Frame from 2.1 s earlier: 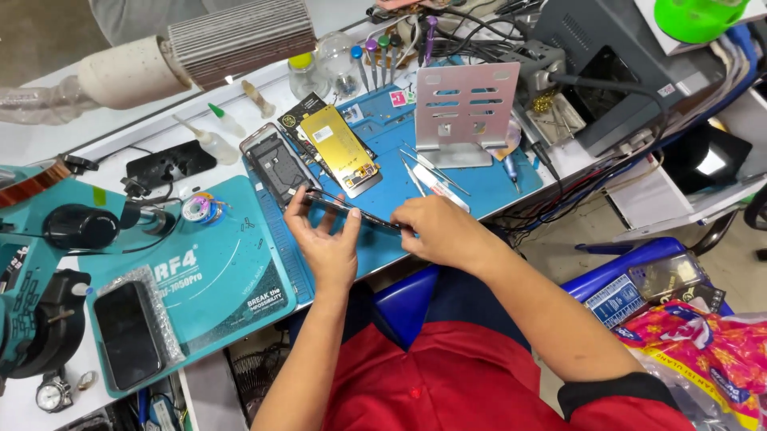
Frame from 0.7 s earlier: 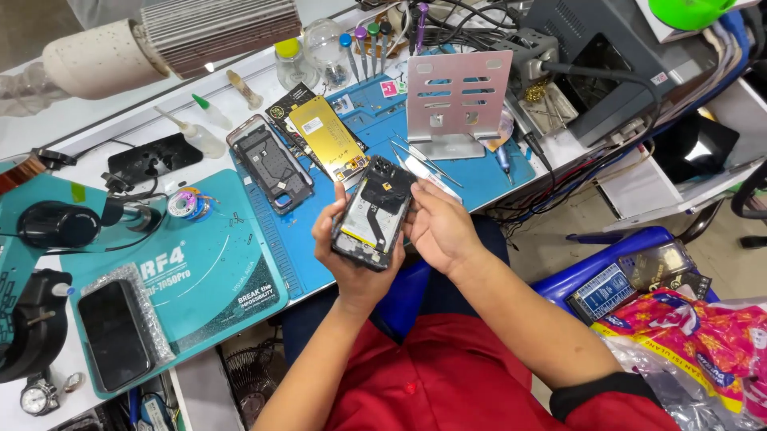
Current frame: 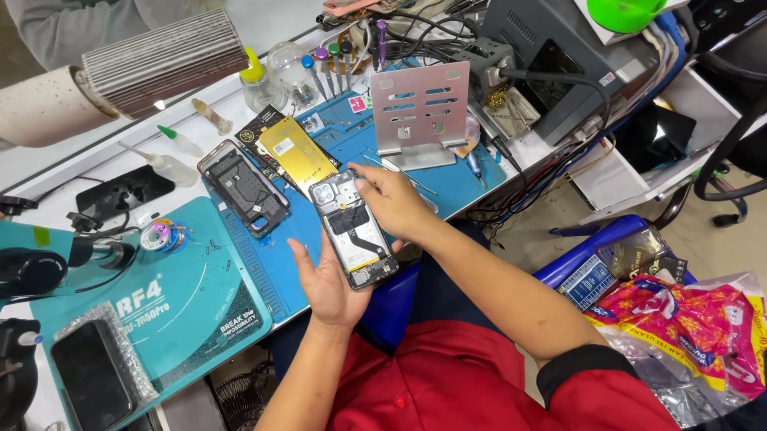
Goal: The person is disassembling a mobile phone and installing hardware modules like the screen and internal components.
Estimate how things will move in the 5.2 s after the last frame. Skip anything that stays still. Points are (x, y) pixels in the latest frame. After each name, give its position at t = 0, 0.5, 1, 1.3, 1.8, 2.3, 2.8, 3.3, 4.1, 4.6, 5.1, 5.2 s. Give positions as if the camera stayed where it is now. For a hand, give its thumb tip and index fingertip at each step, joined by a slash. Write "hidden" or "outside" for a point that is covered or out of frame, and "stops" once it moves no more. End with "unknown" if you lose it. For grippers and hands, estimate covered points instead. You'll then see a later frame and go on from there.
opened smartphone with exposed battery and board: (354, 230) (348, 219) (354, 229) (358, 227) (359, 224) (323, 213) (321, 210) (324, 212) (333, 205) (333, 207) stops
black plastic phone midframe: (351, 223) (336, 214) (345, 233) (349, 230) (352, 227) (320, 215) (314, 210) (308, 198) (321, 190) (319, 191) (316, 191) (313, 195)
flat metal pry tool with red label: hidden hidden hidden hidden hidden (408, 188) (411, 189) (392, 186) (399, 185) (386, 196) (361, 237) (368, 218)
left hand: (285, 245)/(331, 195) (330, 224)/(337, 192) (353, 234)/(332, 193) (355, 234)/(332, 194) (356, 229)/(329, 188) (349, 227)/(273, 189) (350, 219)/(260, 183) (357, 219)/(263, 178) (356, 217)/(284, 171) (355, 217)/(284, 167) (357, 213)/(287, 171) (355, 217)/(278, 175)
right hand: (360, 189)/(344, 172) (327, 231)/(339, 160) (334, 231)/(319, 173) (345, 223)/(330, 170) (344, 218)/(332, 168) (431, 210)/(428, 194) (432, 211)/(431, 193) (357, 185)/(362, 180) (361, 186)/(365, 182) (355, 187)/(359, 195) (349, 208)/(341, 206) (351, 199)/(346, 205)

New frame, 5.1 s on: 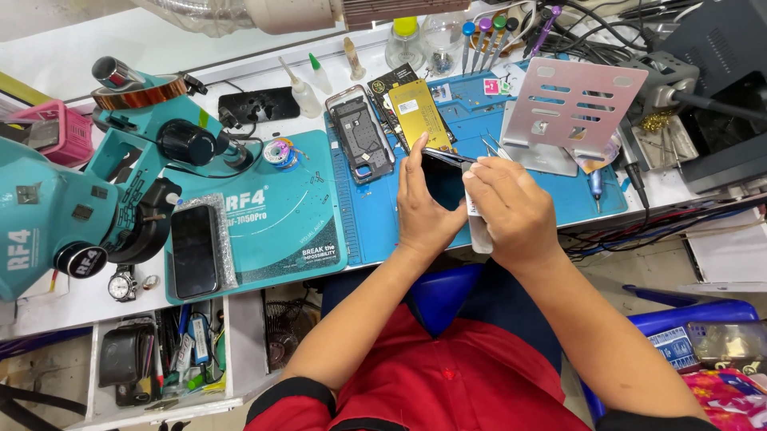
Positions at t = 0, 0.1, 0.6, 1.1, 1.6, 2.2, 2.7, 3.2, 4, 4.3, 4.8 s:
opened smartphone with exposed battery and board: (446, 180) (441, 179) (419, 191) (408, 201) (362, 195) (338, 193) (424, 190) (445, 192) (453, 201) stops
black plastic phone midframe: (449, 156) (444, 159) (420, 173) (403, 180) (395, 156) (365, 140) stops
flat metal pry tool with red label: (477, 213) (492, 197) (514, 177) (511, 184) stops
left hand: (465, 190)/(421, 129) (461, 194)/(410, 130) (399, 181)/(392, 135) (378, 173)/(374, 146) (319, 177)/(316, 154) (291, 178)/(293, 145) (422, 186)/(404, 135) (452, 200)/(445, 168) (463, 213)/(461, 175) (458, 202)/(453, 166) (457, 202)/(451, 165)
right hand: (468, 183)/(463, 178) (475, 174)/(469, 178) (526, 194)/(534, 175) (420, 246)/(430, 222) (443, 186)/(439, 197) (414, 166)/(400, 176) (464, 221)/(446, 219) (485, 181)/(491, 180) (473, 178)/(474, 175) (454, 181)/(453, 178) (457, 180)/(449, 177)

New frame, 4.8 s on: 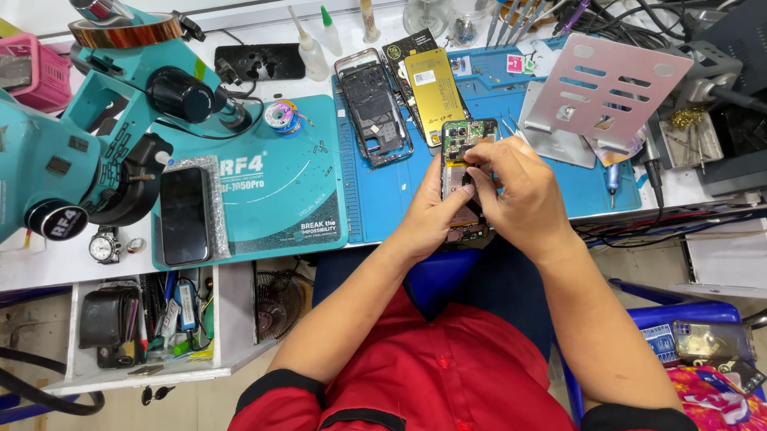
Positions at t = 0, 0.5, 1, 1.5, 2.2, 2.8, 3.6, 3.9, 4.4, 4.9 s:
left hand: (470, 186)/(466, 145) (471, 183)/(468, 143) (472, 187)/(470, 144) (474, 197)/(476, 156) (480, 201)/(484, 156) (477, 188)/(473, 146) (481, 190)/(476, 147) (476, 185)/(473, 146) stops
right hand: (475, 162)/(469, 158) (494, 158)/(486, 151) (497, 163)/(474, 151) (504, 159)/(478, 145) (485, 170)/(478, 148) (507, 153)/(509, 128) (491, 166)/(496, 131) (492, 158)/(498, 123) (499, 156)/(514, 121) (507, 148)/(525, 118)

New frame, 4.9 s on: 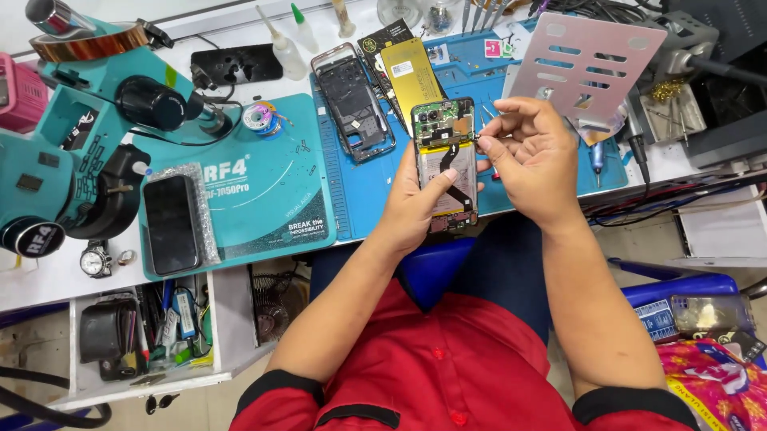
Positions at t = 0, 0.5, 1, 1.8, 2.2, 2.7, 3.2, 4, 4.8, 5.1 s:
opened smartphone with exposed battery and board: (446, 165) (445, 167) (443, 164) (414, 143) (413, 144) (421, 149) (414, 148) (428, 155) (409, 145) (403, 141)
left hand: (454, 173)/(447, 140) (457, 175)/(448, 138) (453, 168)/(444, 134) (428, 150)/(407, 114) (427, 152)/(405, 114) (430, 156)/(413, 119) (425, 154)/(406, 115) (437, 157)/(425, 124) (420, 154)/(395, 112) (420, 150)/(389, 106)
right hand: (482, 137)/(497, 105) (476, 140)/(496, 100) (475, 139)/(497, 102) (469, 172)/(479, 138) (461, 184)/(456, 161) (463, 187)/(436, 179) (460, 185)/(441, 176) (467, 169)/(471, 137) (476, 162)/(479, 133) (471, 173)/(484, 143)

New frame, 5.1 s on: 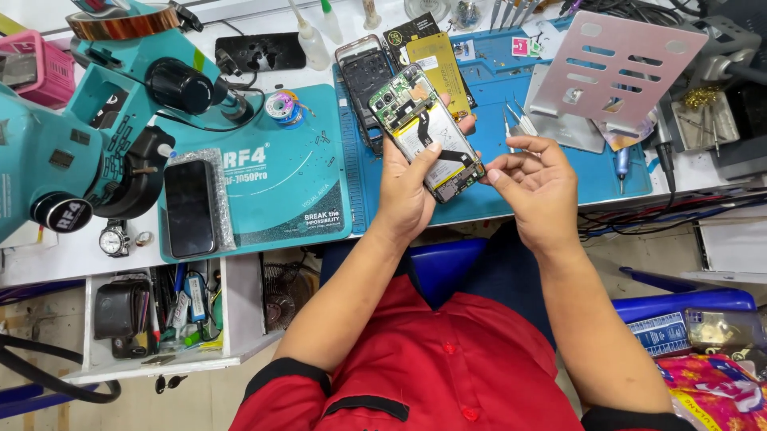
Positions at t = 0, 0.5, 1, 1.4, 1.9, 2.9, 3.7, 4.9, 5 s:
opened smartphone with exposed battery and board: (427, 135) (414, 131) (415, 134) (414, 132) (427, 136) (430, 137) (439, 147) (470, 139) (470, 140)
flat metal pry tool with red label: (527, 142) (527, 142) (527, 142) (527, 142) (527, 142) (527, 142) (527, 142) (548, 148) (544, 153)
left hand: (443, 145)/(415, 98) (433, 141)/(405, 109) (436, 142)/(408, 107) (431, 140)/(401, 105) (445, 146)/(418, 111) (444, 145)/(418, 105) (444, 144)/(433, 111) (503, 141)/(438, 80) (503, 141)/(434, 77)
right hand: (493, 171)/(509, 141) (504, 174)/(509, 154) (504, 181)/(507, 163) (506, 175)/(507, 161) (486, 166)/(508, 152) (499, 161)/(517, 159) (500, 170)/(518, 160) (548, 167)/(548, 162) (547, 179)/(551, 168)

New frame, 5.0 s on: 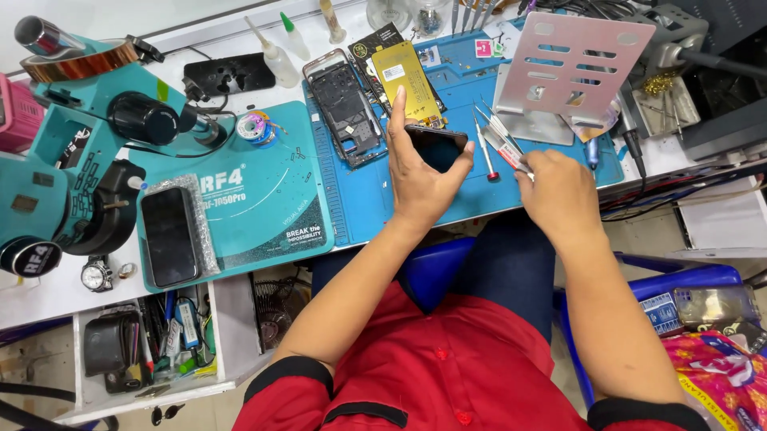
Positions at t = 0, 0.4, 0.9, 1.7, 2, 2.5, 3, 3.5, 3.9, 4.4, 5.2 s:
opened smartphone with exposed battery and board: (436, 146) (442, 135) (454, 128) (477, 127) (474, 131) (458, 143) (469, 151) (478, 145) (476, 158) stops
flat metal pry tool with red label: (509, 152) (512, 154) (570, 113) (546, 111) (503, 155) (492, 149) (514, 147) (527, 130) (541, 120) (541, 126) (526, 127)
left hand: (469, 144)/(394, 87) (468, 139)/(398, 85) (475, 142)/(420, 79) (493, 145)/(458, 73) (490, 147)/(461, 78) (478, 155)/(446, 97) (495, 160)/(453, 90) (503, 153)/(467, 102) (505, 161)/(474, 133) (507, 170)/(475, 130) (500, 171)/(472, 128)
right hand: (522, 175)/(524, 164) (533, 175)/(531, 160) (528, 120)/(531, 123) (513, 112)/(519, 113) (523, 135)/(505, 136) (501, 142)/(492, 145) (491, 142)/(497, 141) (504, 138)/(503, 138) (500, 142)/(502, 137) (498, 144)/(498, 141) (497, 136)/(500, 134)

